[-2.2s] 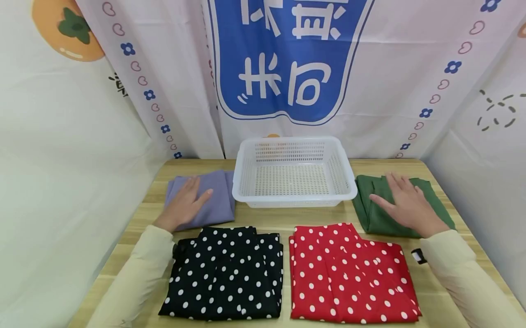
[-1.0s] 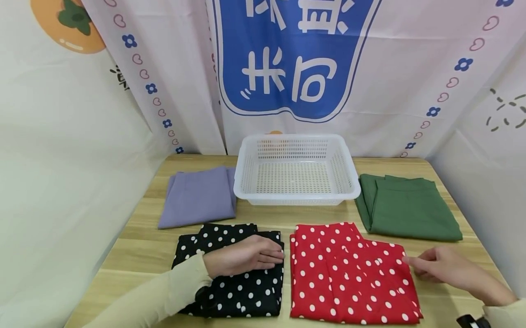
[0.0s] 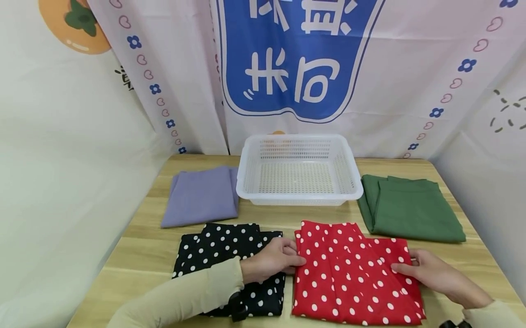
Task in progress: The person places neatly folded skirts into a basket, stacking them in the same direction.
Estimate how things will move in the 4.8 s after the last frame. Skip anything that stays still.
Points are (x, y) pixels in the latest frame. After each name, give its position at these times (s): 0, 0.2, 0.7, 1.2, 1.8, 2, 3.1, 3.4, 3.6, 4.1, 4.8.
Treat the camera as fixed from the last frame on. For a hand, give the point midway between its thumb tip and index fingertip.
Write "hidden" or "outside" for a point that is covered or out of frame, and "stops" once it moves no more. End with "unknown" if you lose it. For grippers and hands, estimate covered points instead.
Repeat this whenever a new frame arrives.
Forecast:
red polka-dot skirt: (354, 273) (351, 272) (344, 258) (317, 204) (302, 167) (300, 164) (296, 175) stops
green skirt: (410, 209) (410, 209) (410, 209) (410, 209) (410, 209) (410, 209) (410, 209) (410, 209) (410, 209) (407, 217) (404, 226)
left hand: (297, 255) (294, 254) (278, 237) (256, 187) (253, 153) (253, 150) (248, 157) (250, 166) (251, 171) stops
right hand: (384, 262) (384, 264) (383, 247) (357, 191) (337, 154) (334, 152) (357, 148) (377, 171) (384, 189) unknown

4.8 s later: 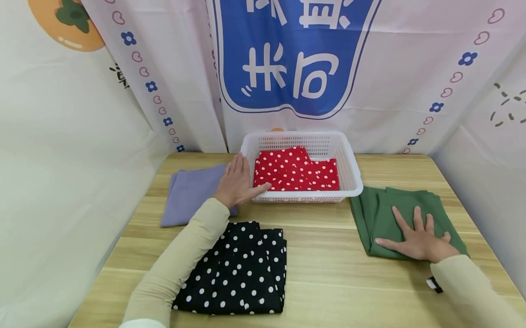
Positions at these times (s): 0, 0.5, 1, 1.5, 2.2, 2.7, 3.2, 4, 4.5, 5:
green skirt: (404, 223) (396, 244) (341, 246) (339, 247) (339, 247) (339, 247) (343, 251) (347, 254) (324, 205) (304, 157)
right hand: (380, 223) (368, 241) (314, 245) (331, 222) (370, 234) (364, 237) (364, 236) (376, 232) (359, 186) (331, 141)

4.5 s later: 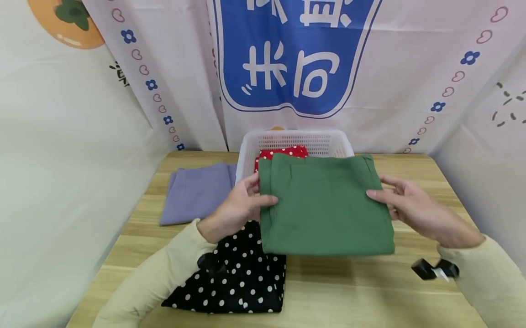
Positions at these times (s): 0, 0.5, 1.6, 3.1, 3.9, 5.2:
green skirt: (324, 205) (302, 157) (287, 170) stops
black polka-dot skirt: (231, 269) (231, 269) (231, 269) (246, 267) (292, 248) (296, 244)
left hand: (269, 186) (259, 144) (243, 169) (250, 256) (293, 239) (228, 225)
right hand: (359, 186) (331, 141) (334, 141) unknown

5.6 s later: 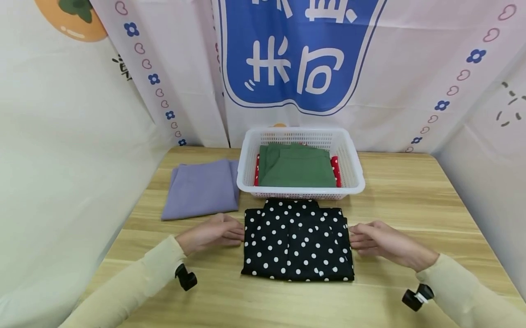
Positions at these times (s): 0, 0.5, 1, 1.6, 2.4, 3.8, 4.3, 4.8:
black polka-dot skirt: (298, 241) (298, 246) (301, 247) (299, 197) (299, 158) (297, 166) stops
lavender skirt: (202, 189) (202, 189) (202, 189) (202, 189) (202, 189) (202, 189) (202, 190) (205, 201)
left hand: (236, 228) (247, 234) (240, 234) (237, 185) (249, 148) (214, 185) (215, 187) (216, 199)
right hand: (343, 231) (334, 240) (347, 239) (344, 187) (336, 149) (333, 164) stops

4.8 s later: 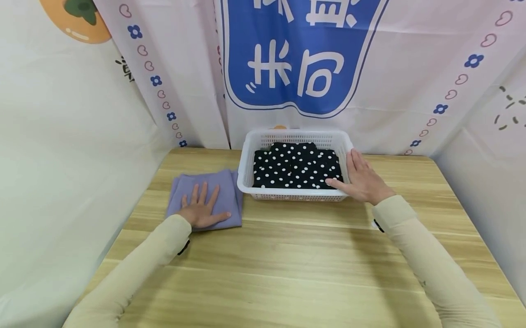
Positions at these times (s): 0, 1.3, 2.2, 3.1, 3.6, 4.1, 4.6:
lavender skirt: (205, 201) (271, 247) (297, 246) (298, 246) (306, 257) (305, 222) hidden
left hand: (216, 200) (290, 247) (248, 215) (262, 229) (262, 234) (255, 199) unknown
right hand: (332, 167) (333, 167) (359, 183) (321, 237) (332, 237) (335, 201) unknown

